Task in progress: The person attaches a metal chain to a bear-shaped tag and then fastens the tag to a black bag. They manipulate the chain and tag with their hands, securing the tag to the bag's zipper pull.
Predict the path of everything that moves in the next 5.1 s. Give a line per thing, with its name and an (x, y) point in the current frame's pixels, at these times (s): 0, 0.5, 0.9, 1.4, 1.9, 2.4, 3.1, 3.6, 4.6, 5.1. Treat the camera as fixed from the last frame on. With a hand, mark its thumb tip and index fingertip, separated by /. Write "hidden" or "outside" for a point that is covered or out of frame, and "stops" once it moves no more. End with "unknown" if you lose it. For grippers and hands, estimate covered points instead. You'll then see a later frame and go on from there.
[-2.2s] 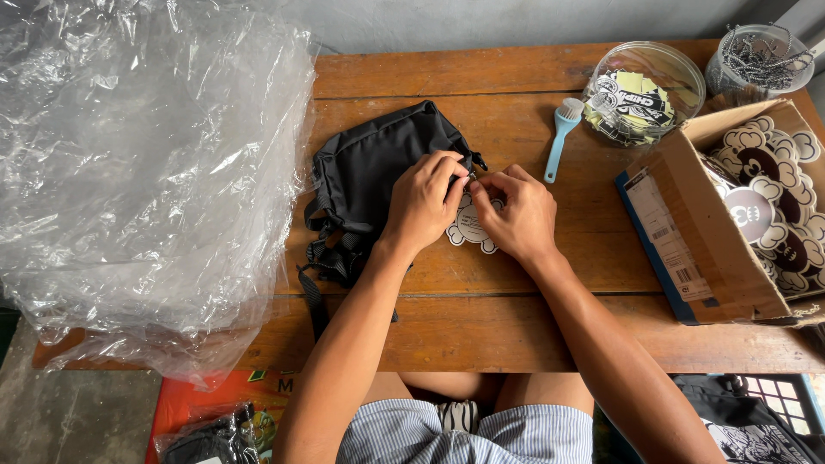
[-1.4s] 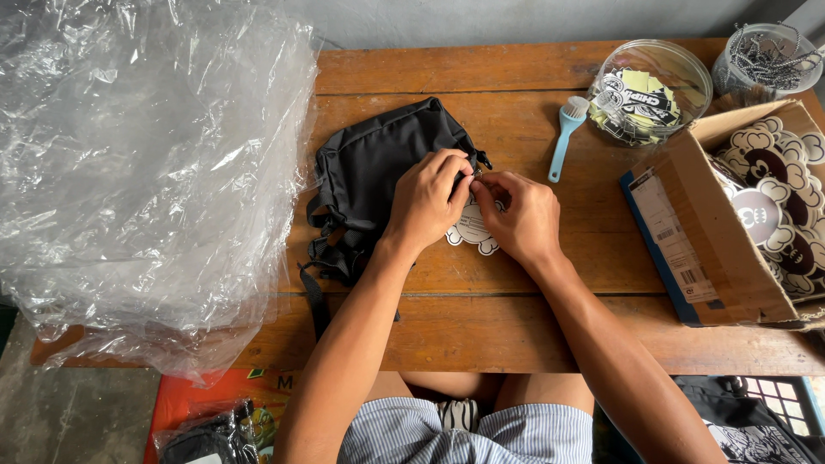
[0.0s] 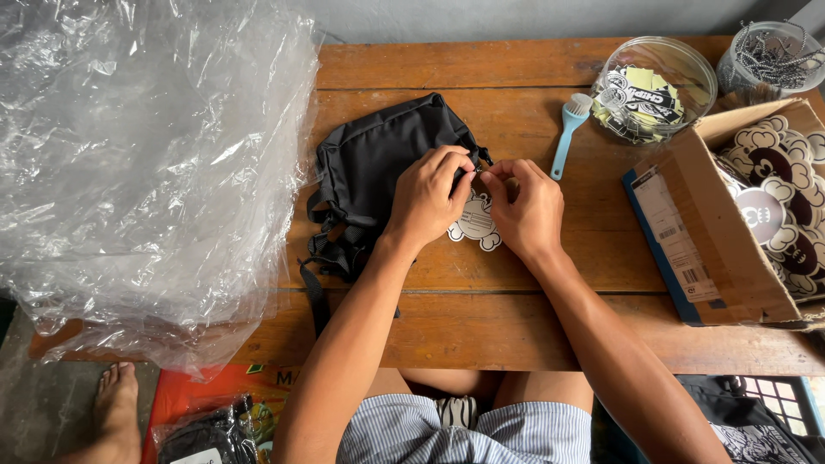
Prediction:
left hand: (469, 173)/(467, 173) (469, 175)/(468, 174) (470, 175)/(467, 174) (469, 174)/(468, 176) (469, 174)/(466, 179) (468, 174)/(467, 180) (470, 174)/(475, 175) (468, 174)/(471, 176) (474, 168)/(479, 167) (473, 170)/(483, 167)

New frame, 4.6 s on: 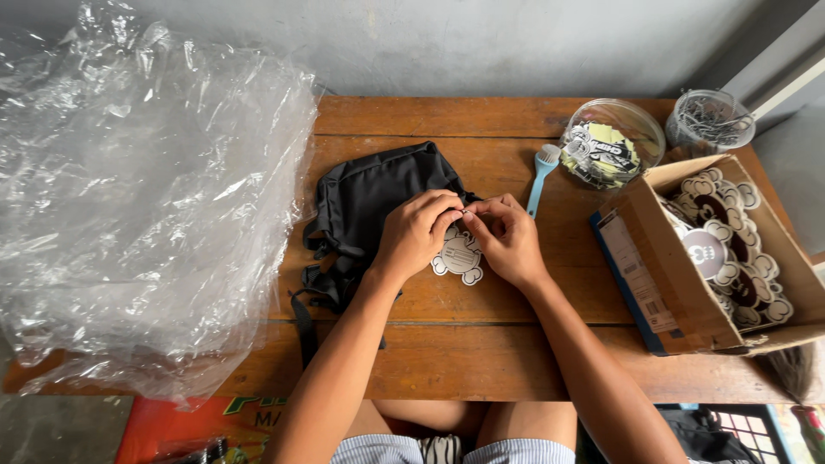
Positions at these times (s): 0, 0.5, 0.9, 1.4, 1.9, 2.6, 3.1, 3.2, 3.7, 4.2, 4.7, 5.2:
small black bag: (382, 198) (379, 199) (380, 200) (380, 200) (381, 199) (382, 197) (381, 190) (380, 189) (382, 191) (391, 188) stops
white bear-shaped tag: (459, 254) (459, 255) (461, 256) (462, 256) (461, 249) (447, 259) (456, 230) (456, 229) (453, 234) (454, 236) (448, 250) (466, 244)
small metal chain: (464, 211) (470, 206) (470, 207) (472, 206) (480, 205) (474, 206) (471, 210) (471, 210) (476, 205) (464, 218) stops
left hand: (457, 209)/(461, 208) (456, 211)/(465, 208) (463, 219)/(462, 216) (471, 228)/(463, 215) (470, 225)/(463, 220) (469, 255)/(452, 232) (464, 232)/(454, 214) (467, 232)/(456, 210) (455, 223)/(453, 218) (458, 221)/(454, 225) (459, 227)/(459, 221) (454, 219)/(458, 214)
right hand: (469, 217)/(469, 210) (478, 208)/(475, 206) (471, 209)/(471, 208) (478, 209)/(472, 209) (485, 204)/(478, 205) (479, 211)/(477, 209) (479, 212)/(476, 211) (477, 213)/(473, 211) (484, 210)/(477, 207) (468, 213)/(468, 215) (471, 229)/(464, 213) (482, 225)/(467, 213)

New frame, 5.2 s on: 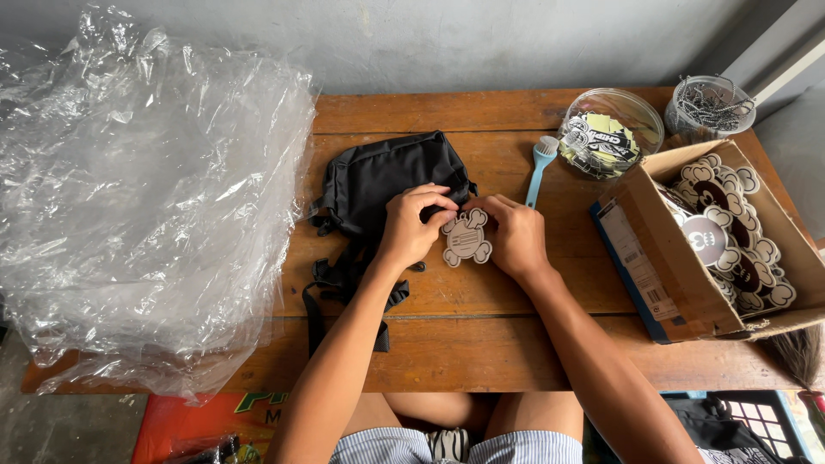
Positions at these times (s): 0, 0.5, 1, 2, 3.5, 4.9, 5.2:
small black bag: (392, 183) (403, 184) (409, 184) (411, 183) (406, 181) stops
white bear-shaped tag: (465, 237) (514, 203) (521, 205) (509, 186) (510, 206) (503, 187) (501, 180)
small metal chain: (462, 211) (479, 202) (482, 206) (480, 209) (478, 209) (472, 208) (472, 203)
left hand: (453, 213)/(456, 207) (470, 209)/(467, 203) (479, 213)/(477, 208) (479, 217)/(477, 214) (474, 212)/(471, 214) stops
right hand: (481, 218)/(465, 206) (487, 211)/(484, 205) (490, 207)/(486, 204) (488, 204)/(489, 212) (489, 224)/(489, 217) (489, 209)/(483, 213) (475, 205)/(474, 208)

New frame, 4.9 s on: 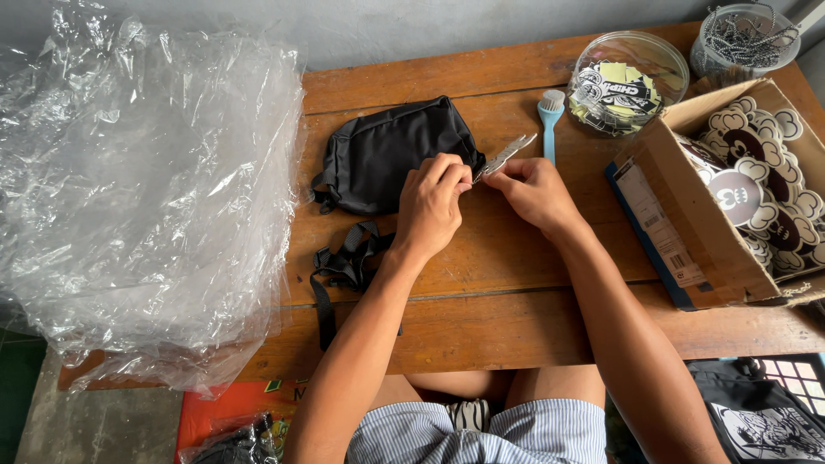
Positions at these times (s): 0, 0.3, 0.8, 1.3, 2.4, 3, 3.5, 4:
small black bag: (397, 153) (398, 155) (400, 162) (399, 163) (358, 190) (358, 190) (391, 176) (394, 184)
white bear-shaped tag: (507, 155) (502, 147) (514, 139) (514, 139) (506, 159) (384, 96) stops
black shoulder strap: (344, 264) (344, 264) (344, 264) (344, 264) (344, 264) (394, 288) (383, 301) (401, 295)
left hand: (468, 181)/(465, 189) (473, 182)/(468, 188) (470, 180)/(466, 187) (473, 182)/(475, 180) (427, 154)/(426, 133) (400, 331)/(391, 296) (358, 239)/(328, 199) (356, 226)/(357, 207)
right hand: (494, 178)/(488, 183) (478, 176)/(478, 179) (488, 173)/(488, 177) (488, 173)/(489, 178) (473, 176)/(486, 195) (406, 274)/(402, 252) (461, 210)/(466, 206) (532, 169)/(533, 137)

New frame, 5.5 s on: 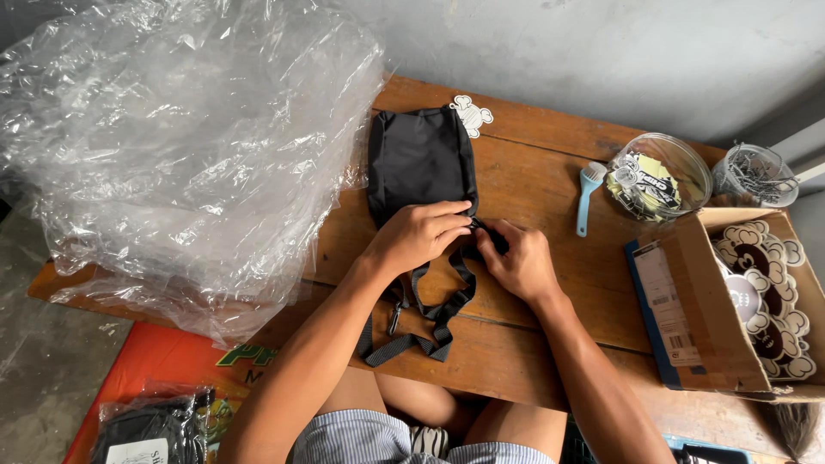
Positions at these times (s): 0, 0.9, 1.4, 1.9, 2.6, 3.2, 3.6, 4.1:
black shoulder strap: (425, 309) (440, 308) (439, 313) (441, 314) (444, 316) (447, 317) (447, 317) (463, 312)
right hand: (478, 234)/(478, 226) (487, 233)/(484, 218) (490, 227)/(487, 215) (487, 227)/(489, 211) (490, 224)/(490, 217) (489, 229)/(487, 212) (488, 229)/(486, 218) (506, 222)/(520, 192)

